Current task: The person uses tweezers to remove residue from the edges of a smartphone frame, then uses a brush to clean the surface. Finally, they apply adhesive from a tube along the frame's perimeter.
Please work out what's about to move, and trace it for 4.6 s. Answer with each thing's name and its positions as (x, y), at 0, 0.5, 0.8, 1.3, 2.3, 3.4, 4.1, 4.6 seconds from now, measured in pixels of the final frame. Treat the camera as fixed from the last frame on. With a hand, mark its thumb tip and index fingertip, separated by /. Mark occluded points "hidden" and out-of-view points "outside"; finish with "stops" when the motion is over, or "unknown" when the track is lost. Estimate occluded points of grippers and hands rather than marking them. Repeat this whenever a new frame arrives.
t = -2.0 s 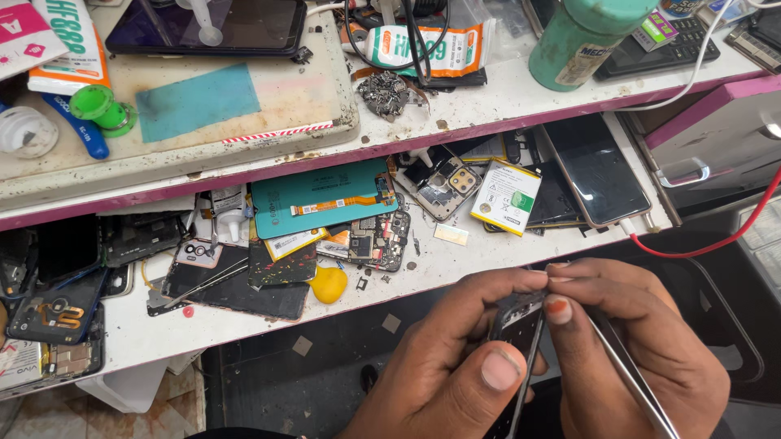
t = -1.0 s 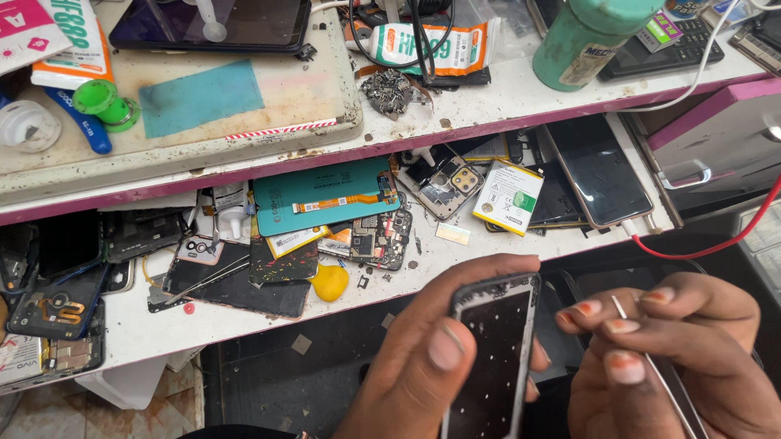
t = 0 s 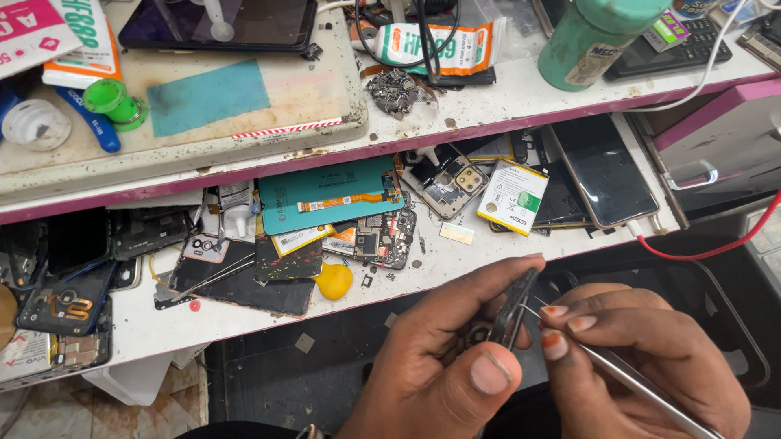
smartphone frame: (505, 332) (517, 334) (490, 365) (508, 372) (515, 386) (508, 388) (492, 382) (484, 378)
metal tweezers: (625, 376) (663, 368) (687, 374) (619, 377) (607, 373) (617, 378) (569, 389) (553, 397)
left hand: (483, 357)/(533, 274) (494, 345)/(534, 284) (437, 295)/(519, 274) (441, 282)/(555, 292) (474, 306)/(494, 329) (463, 294)/(489, 321) (456, 279)/(488, 285) (424, 268)/(526, 275)
right hand: (559, 326)/(584, 320) (582, 317)/(609, 312) (621, 338)/(648, 352) (579, 353)/(620, 351) (565, 344)/(598, 336) (555, 346)/(583, 353) (523, 357)/(553, 365) (506, 357)/(539, 354)

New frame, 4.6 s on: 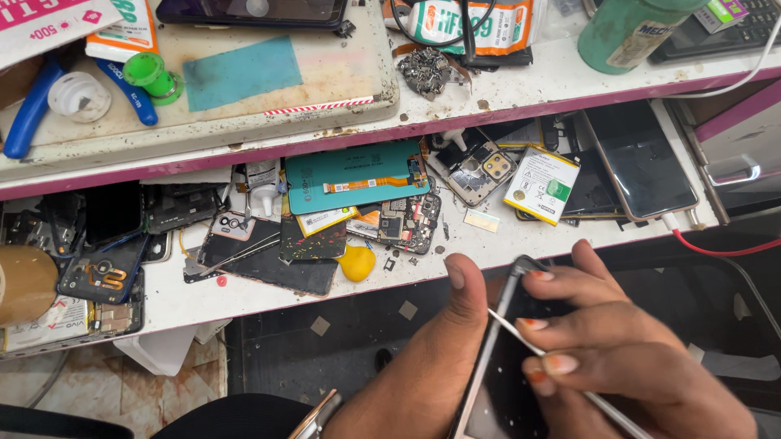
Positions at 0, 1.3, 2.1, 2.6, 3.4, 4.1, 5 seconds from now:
smartphone frame: (506, 366) (510, 368) (518, 373) (469, 326) (488, 315) (468, 287) (512, 203)
metal tweezers: (580, 388) (608, 378) (620, 367) hidden hidden (524, 390) (532, 399)
left hand: (450, 253)/(553, 266) (475, 258)/(532, 274) (496, 267)/(546, 280) (454, 204)/(535, 240) (464, 202)/(543, 243) (378, 181)/(487, 219) (430, 200)/(513, 225)
right hand: (531, 346)/(568, 344) (565, 343)/(597, 344) (573, 335)/(606, 344) (479, 397)/(497, 407) (511, 395)/(528, 416) (542, 384)/(566, 385) (551, 361)/(547, 341)

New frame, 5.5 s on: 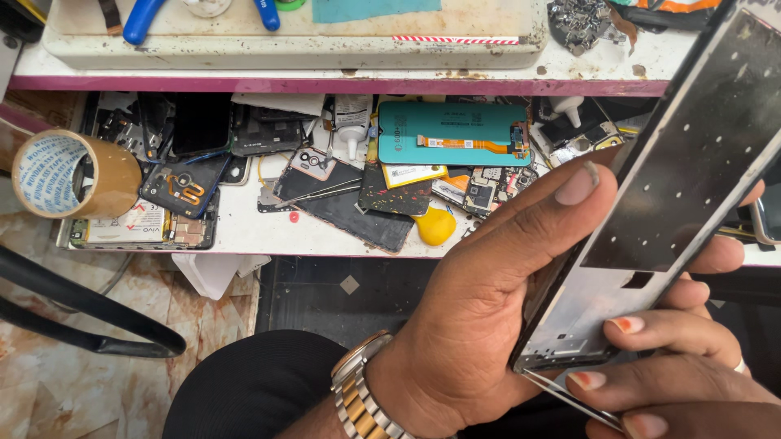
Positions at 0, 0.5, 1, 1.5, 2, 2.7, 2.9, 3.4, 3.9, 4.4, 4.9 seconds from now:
smartphone frame: (659, 195) (662, 226) (650, 193) (659, 195) (650, 187) (653, 190) (648, 188) (646, 186) (649, 187) (648, 189) (651, 195)
metal tweezers: (586, 409) (573, 412) (562, 408) (585, 401) (592, 416) (580, 409) (574, 408) (570, 400) (588, 401) (579, 407) (577, 409)
left hand: (565, 192)/(651, 240) (580, 201)/(659, 251) (528, 195)/(678, 247) (518, 184)/(653, 217) (515, 204)/(663, 234) (520, 202)/(686, 301) (516, 219)/(701, 307) (509, 202)/(673, 257) (515, 203)/(663, 238) (510, 198)/(669, 261) (521, 213)/(695, 295)
right hand: (631, 410)/(628, 413) (589, 382)/(587, 401) (578, 396)/(580, 392) (596, 394)/(602, 375) (644, 404)/(648, 408) (589, 395)/(621, 406) (597, 397)/(596, 390) (600, 401)/(599, 409) (599, 401)/(609, 402) (587, 399)/(619, 399) (591, 356)/(592, 382)

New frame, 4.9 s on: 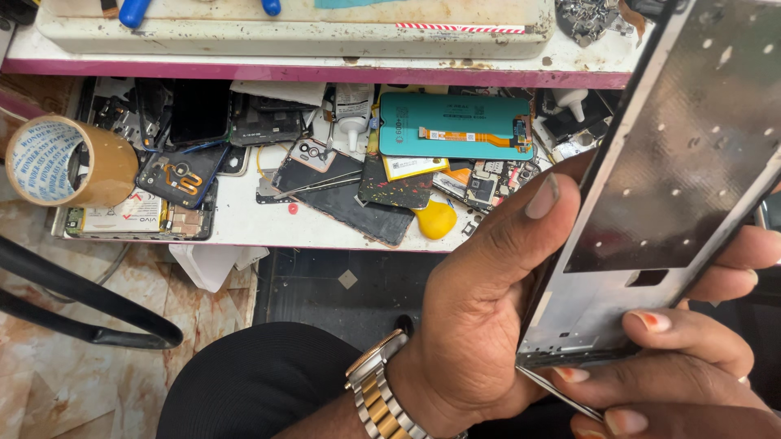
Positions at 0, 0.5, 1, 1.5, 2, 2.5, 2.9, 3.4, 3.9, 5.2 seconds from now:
smartphone frame: (657, 189) (656, 186) (657, 189) (653, 189) (650, 184) (651, 192) (653, 194) (651, 189) (646, 184) (673, 180)
metal tweezers: (576, 405) (576, 401) (582, 407) (577, 405) (577, 402) (572, 394) (576, 395) (610, 392) (590, 389) (600, 418)
left hand: (524, 206)/(699, 292) (525, 190)/(701, 278) (530, 198)/(680, 284) (525, 207)/(676, 283) (540, 201)/(681, 262) (541, 196)/(663, 251) (543, 196)/(646, 220) (533, 200)/(639, 216) (526, 182)/(647, 215) (597, 277)/(619, 186)
right hand: (591, 352)/(591, 378) (607, 396)/(613, 390) (594, 391)/(626, 394) (597, 371)/(600, 396) (583, 384)/(628, 401) (584, 391)/(622, 398) (578, 378)/(573, 380) (587, 365)/(630, 394) (568, 355)/(608, 379) (550, 388)/(589, 395)

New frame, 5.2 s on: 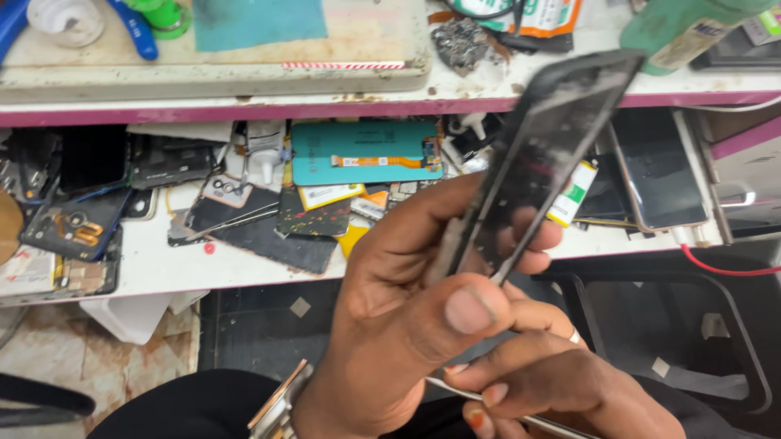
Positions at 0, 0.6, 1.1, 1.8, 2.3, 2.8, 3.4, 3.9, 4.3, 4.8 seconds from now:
smartphone frame: (531, 195) (449, 146) (431, 155) (434, 169) (445, 188) (520, 208) (483, 208) (508, 217) (525, 200) (530, 199)
metal tweezers: (519, 415) (620, 305) (526, 294) (535, 314) (656, 276) (757, 244) hidden hidden hidden hidden
blue-handled scraper tool: hidden hidden hidden hidden hidden hidden (770, 207) (769, 218) (769, 233) (677, 357)
left hand: (465, 293)/(503, 200) (425, 274)/(435, 140) (431, 246)/(421, 143) (434, 248)/(428, 152) (434, 268)/(441, 158) (475, 281)/(515, 181) (419, 231)/(500, 166) (472, 255)/(511, 171) (523, 294)/(513, 174) (520, 286)/(523, 179)
right hand: (476, 393)/(507, 394) (549, 302)/(546, 305) (476, 329)/(473, 326) (477, 325)/(487, 323) outside (687, 245)/(699, 236) outside/(779, 258) outside (714, 297)/(709, 289) (615, 325)/(631, 293)

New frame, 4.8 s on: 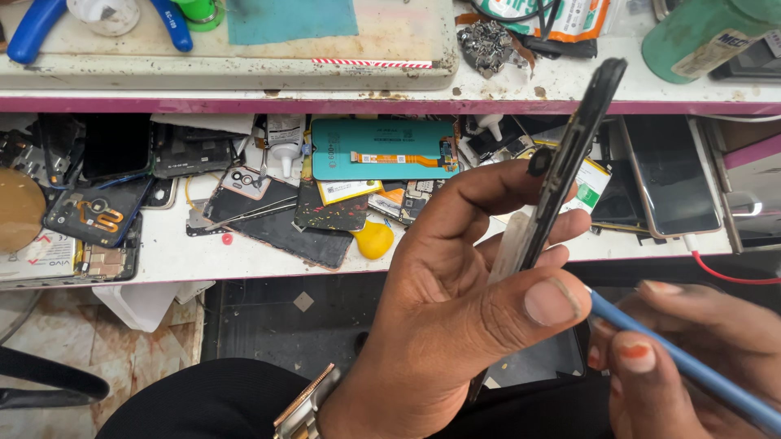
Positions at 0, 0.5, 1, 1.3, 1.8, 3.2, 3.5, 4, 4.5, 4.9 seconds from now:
smartphone frame: (555, 201) (576, 216) (642, 246) (636, 248) (621, 215) (626, 240) (473, 209) (450, 200) (455, 202) (462, 213)
metal tweezers: hidden (669, 395) (677, 405) (682, 412) (615, 419) (681, 432) hidden hidden hidden hidden
blue-handled scraper tool: (686, 362) (684, 384) (706, 390) (718, 398) (649, 410) (707, 418) (619, 400) (654, 402) (654, 396) (655, 393)
left hand: (550, 285)/(544, 182) (556, 292)/(561, 190) (652, 338)/(614, 220) (636, 332)/(607, 234) (604, 312)/(587, 209) (601, 345)/(586, 241) (430, 244)/(490, 144) (383, 207)/(503, 143) (386, 202)/(500, 123) (413, 251)/(495, 144)
right hand: (625, 329)/(642, 298) (590, 323)/(608, 307) (583, 333)/(607, 302) (597, 331)/(624, 308) (553, 327)/(568, 302) (587, 337)/(621, 308) (546, 351)/(570, 332) (608, 356)/(603, 325) (611, 359)/(604, 323) (607, 351)/(600, 319)

